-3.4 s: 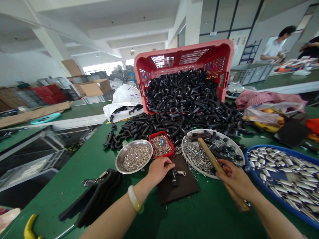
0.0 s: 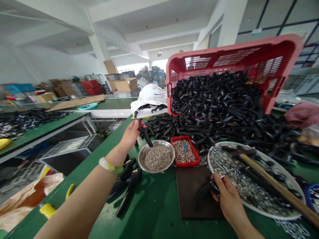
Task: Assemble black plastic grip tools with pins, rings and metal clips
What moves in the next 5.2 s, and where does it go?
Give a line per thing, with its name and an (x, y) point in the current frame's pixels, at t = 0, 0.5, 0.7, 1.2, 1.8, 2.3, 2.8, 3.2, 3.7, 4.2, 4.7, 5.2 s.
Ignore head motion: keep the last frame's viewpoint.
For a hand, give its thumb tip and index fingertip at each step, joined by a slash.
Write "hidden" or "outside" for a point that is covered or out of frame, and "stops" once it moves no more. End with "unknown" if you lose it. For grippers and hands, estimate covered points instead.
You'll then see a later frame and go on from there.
black grip tool with metal spring: (207, 189) (197, 199) (196, 200) (197, 197) (198, 202) (194, 186) (197, 183) (193, 189) (193, 189) (194, 192) (197, 191) (196, 190)
black plastic handle: (145, 134) (181, 212) (180, 211) (190, 209) (195, 200) (191, 176) (194, 174) (184, 176) (184, 176) hidden hidden hidden
small metal pin: hidden hidden hidden hidden hidden hidden hidden (191, 152) (192, 153) (195, 179) hidden hidden
left hand: (139, 121)/(145, 124) (187, 167)/(190, 171) (187, 167)/(189, 169) (194, 174)/(197, 184) (200, 180)/(200, 169) (206, 205)/(191, 168) (203, 198)/(193, 165) (188, 158)/(187, 155) (191, 151)/(191, 152) (195, 177)/(191, 177) (200, 190)/(195, 185) (204, 209)/(197, 182)
right hand: (214, 173)/(212, 177) (199, 183)/(199, 183) (199, 185)/(200, 188) (198, 189)/(197, 190) (195, 185)/(193, 191) (199, 169)/(200, 180) (184, 152)/(184, 149) (192, 154)/(192, 154) (194, 152)/(190, 155) (219, 180)/(212, 179) (214, 181)/(214, 186) (210, 182)/(212, 185)

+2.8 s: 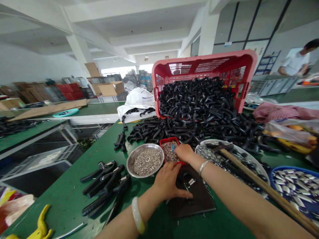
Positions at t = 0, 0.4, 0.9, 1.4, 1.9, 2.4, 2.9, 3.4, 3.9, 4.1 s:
black grip tool with metal spring: (185, 181) (182, 187) (182, 187) (183, 190) (186, 189) (185, 187) (184, 188) (184, 189) (187, 194) (187, 195)
black plastic handle: (182, 172) (173, 176) (173, 176) hidden hidden hidden hidden hidden hidden (174, 191)
small metal pin: hidden (178, 152) (179, 153) (183, 177) hidden hidden hidden hidden hidden hidden
left hand: (191, 193)/(181, 164) (176, 158)/(175, 155) (178, 151)/(179, 152) (183, 175)/(180, 176) (187, 186)/(183, 182) (192, 204)/(185, 179) (190, 207)/(184, 179) (189, 204)/(183, 178) (191, 184)/(182, 194) (186, 187)/(181, 193)
right hand: (172, 152)/(173, 149) (180, 153)/(179, 154) (181, 151)/(178, 154) (203, 174)/(198, 175) (200, 176)/(200, 181) (197, 177)/(198, 180) (197, 177)/(194, 177) (204, 188)/(193, 175) (200, 187)/(194, 181) (197, 183)/(194, 184)

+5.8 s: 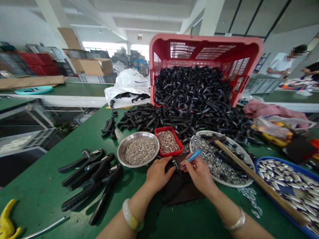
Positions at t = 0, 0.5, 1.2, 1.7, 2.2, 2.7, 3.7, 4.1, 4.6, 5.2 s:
black grip tool with metal spring: (177, 176) (175, 179) (174, 189) (179, 237) (179, 237) (179, 237) (182, 186) (180, 182) (179, 182) (177, 189)
small blue-handled tool: (192, 157) (199, 162) (198, 160) (179, 130) (164, 137) stops
small metal ring fastener: hidden hidden hidden hidden hidden (144, 154) (176, 168) (176, 168) (177, 169) (179, 169)
left hand: (174, 167)/(172, 157) (174, 167)/(172, 157) (173, 167)/(172, 157) (148, 153)/(146, 151) (142, 154)/(142, 152) (143, 155)/(143, 154) (175, 171)/(174, 170) (174, 170)/(174, 169) (175, 169)/(176, 169) (181, 170)/(178, 175)
right hand: (187, 158)/(187, 156) (189, 163)/(192, 161) (189, 163)/(192, 161) (176, 138)/(177, 137) unknown

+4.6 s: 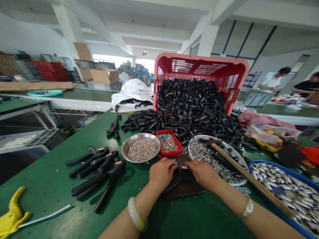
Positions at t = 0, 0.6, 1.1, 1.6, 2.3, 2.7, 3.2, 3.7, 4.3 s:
black grip tool with metal spring: (178, 175) (176, 180) (177, 174) (176, 175) (174, 175) (176, 176) (181, 180) (182, 183) (182, 177)
small metal ring fastener: (176, 165) (178, 162) (172, 159) hidden hidden hidden hidden hidden hidden
left hand: (175, 165)/(176, 165) (181, 163)/(178, 169) (169, 160)/(172, 159) (169, 164)/(170, 162) (167, 164)/(170, 163) (174, 164)/(177, 157) (179, 169)/(188, 160) (179, 171)/(190, 163) (182, 176)/(185, 171)
right hand: (191, 168)/(184, 165) (183, 163)/(181, 164) (184, 166)/(181, 167) (182, 169)/(179, 166) (183, 169)/(176, 166) (189, 182)/(179, 169) (193, 184)/(185, 169) (193, 184)/(186, 170) (255, 183)/(248, 176)

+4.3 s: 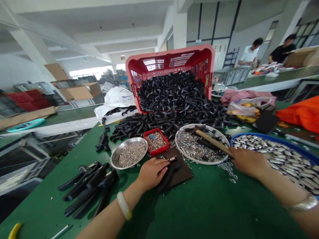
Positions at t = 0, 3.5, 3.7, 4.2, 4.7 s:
wooden-handled hammer: (221, 147) (201, 138) stops
black grip tool with metal spring: (168, 169) (84, 170) (84, 170) hidden hidden
left hand: (166, 168)/(170, 163) (82, 183)/(77, 169) (80, 183)/(76, 165) (100, 174)/(93, 162) (79, 203)/(86, 166)
right hand: (233, 156)/(228, 151) (176, 185)/(169, 173) (144, 192)/(138, 183) (109, 182)/(115, 179) (107, 178)/(116, 171)

